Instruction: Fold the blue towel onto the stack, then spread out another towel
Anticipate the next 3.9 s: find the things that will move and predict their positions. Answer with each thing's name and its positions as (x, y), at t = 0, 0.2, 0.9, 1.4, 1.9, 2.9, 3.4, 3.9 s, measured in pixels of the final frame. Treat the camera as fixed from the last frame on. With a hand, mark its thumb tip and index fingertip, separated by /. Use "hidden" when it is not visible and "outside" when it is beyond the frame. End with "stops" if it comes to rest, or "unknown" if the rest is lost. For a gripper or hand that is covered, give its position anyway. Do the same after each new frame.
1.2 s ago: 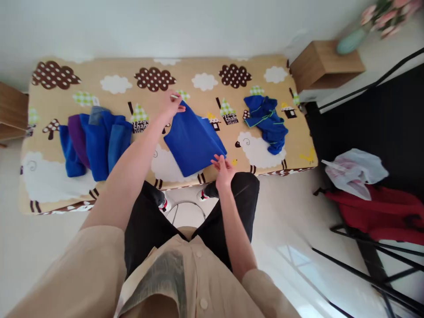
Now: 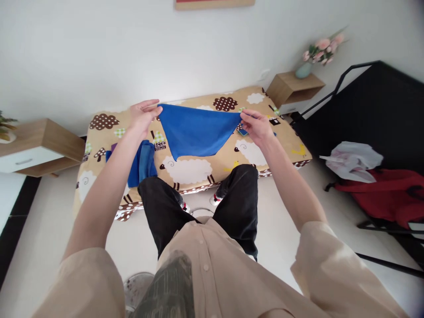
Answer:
plain blue towel: (197, 129) (197, 133) (196, 153) (191, 130) (194, 154) (196, 163) stops
left hand: (165, 107)/(159, 102) (163, 115)/(159, 109) (166, 138)/(163, 137) (166, 134)/(162, 131) (180, 176)/(177, 174) (183, 181)/(178, 181) (180, 155)/(178, 155) (179, 147)/(180, 148)
right hand: (240, 112)/(243, 112) (239, 115)/(242, 114) (225, 130)/(229, 130) (218, 123)/(220, 125) (214, 169)/(216, 169) unknown

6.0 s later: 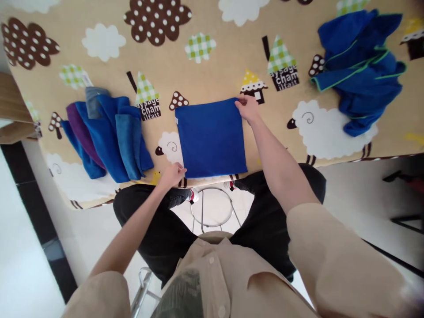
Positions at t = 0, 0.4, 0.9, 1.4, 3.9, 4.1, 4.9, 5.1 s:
plain blue towel: (212, 139) (212, 138) (209, 136) (209, 136) (211, 144) stops
left hand: (186, 167)/(184, 169) (186, 176)/(186, 179) (199, 144)/(194, 131) (202, 128)/(194, 114) (188, 174)/(187, 172) (186, 174)/(185, 171) (182, 169)/(183, 168) (182, 168)/(183, 168)
right hand: (233, 96)/(235, 97) (238, 97)/(238, 101) (215, 119)/(216, 108) (218, 115)/(223, 100) (242, 172)/(242, 169) (243, 170)/(244, 168) (241, 162)/(242, 162) (241, 161)/(242, 161)

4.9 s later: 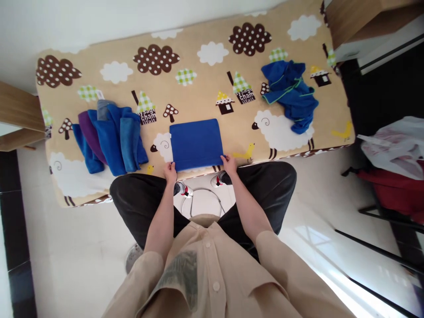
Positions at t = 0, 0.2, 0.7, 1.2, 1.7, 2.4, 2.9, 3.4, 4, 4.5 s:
left hand: (173, 162)/(174, 163) (173, 162)/(174, 163) (174, 163)/(173, 163) (186, 172)/(184, 161) (177, 169)/(181, 159) (178, 177)/(183, 169) (177, 171)/(176, 169) (174, 168)/(174, 170) stops
right hand: (221, 154)/(222, 156) (221, 154)/(222, 155) (222, 155)/(224, 155) (211, 167)/(208, 159) (218, 163)/(212, 155) (222, 171)/(214, 164) (221, 163)/(222, 160) (224, 157)/(225, 164) (222, 157)/(226, 157) (223, 157)/(225, 159)

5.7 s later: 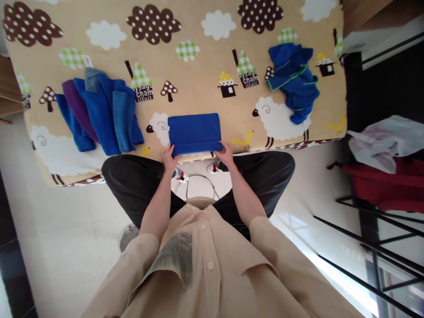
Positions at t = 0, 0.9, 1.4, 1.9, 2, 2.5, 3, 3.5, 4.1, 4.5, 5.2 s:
left hand: (179, 155)/(175, 145) (171, 152)/(172, 144) (169, 145)/(171, 149) (168, 144)/(170, 149) (168, 144)/(170, 149) (169, 142)/(169, 148) (175, 148)/(175, 141) (174, 147)/(178, 135) (167, 132)/(167, 133) (166, 131)/(167, 133) (176, 131)/(176, 133)
right hand: (215, 151)/(219, 142) (221, 146)/(220, 140) (223, 139)/(222, 145) unknown

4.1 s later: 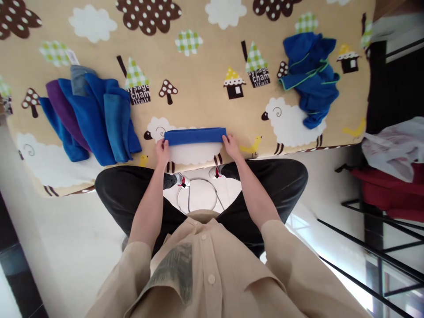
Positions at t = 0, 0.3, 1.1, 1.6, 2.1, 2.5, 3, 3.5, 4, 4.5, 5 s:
plain blue towel: (195, 136) (195, 136) (194, 138) (187, 137) (144, 126) (134, 131) (131, 127) (128, 109) (134, 95) (121, 93) (120, 109)
left hand: (167, 139)/(167, 139) (166, 137)/(167, 139) (177, 138)/(177, 140) (170, 127)/(170, 127) (134, 122)/(129, 112) (127, 134)/(120, 120) (124, 134)/(97, 98) (132, 117)/(113, 92) (145, 103)/(144, 93) (136, 113)/(133, 95) (173, 149)/(171, 134)
right hand: (224, 134)/(224, 142) (222, 133)/(224, 142) (220, 138)/(213, 128) (215, 146)/(210, 141) (157, 147)/(161, 141) (145, 148)/(149, 142) (142, 149)/(147, 129) (145, 142)/(159, 121) (143, 140)/(141, 130) (177, 121)/(176, 115) (283, 87)/(287, 82)

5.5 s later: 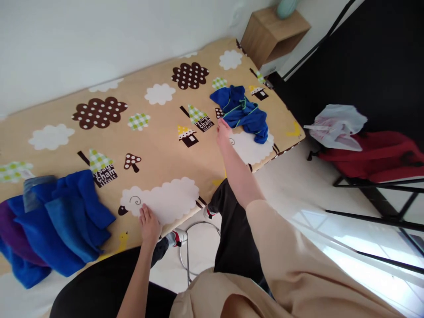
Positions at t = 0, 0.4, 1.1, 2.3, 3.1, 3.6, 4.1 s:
blue towel with green trim: (237, 110) (179, 181) (182, 254) outside (94, 274) (157, 252) (169, 242)
left hand: (157, 219)/(150, 206) (176, 258)/(160, 246) (203, 299)/(204, 283) outside unknown
right hand: (219, 120)/(220, 119) (168, 233)/(165, 222) outside (202, 274)/(201, 264) (245, 227)/(247, 220) (325, 172)/(309, 168) (338, 156)/(319, 149)

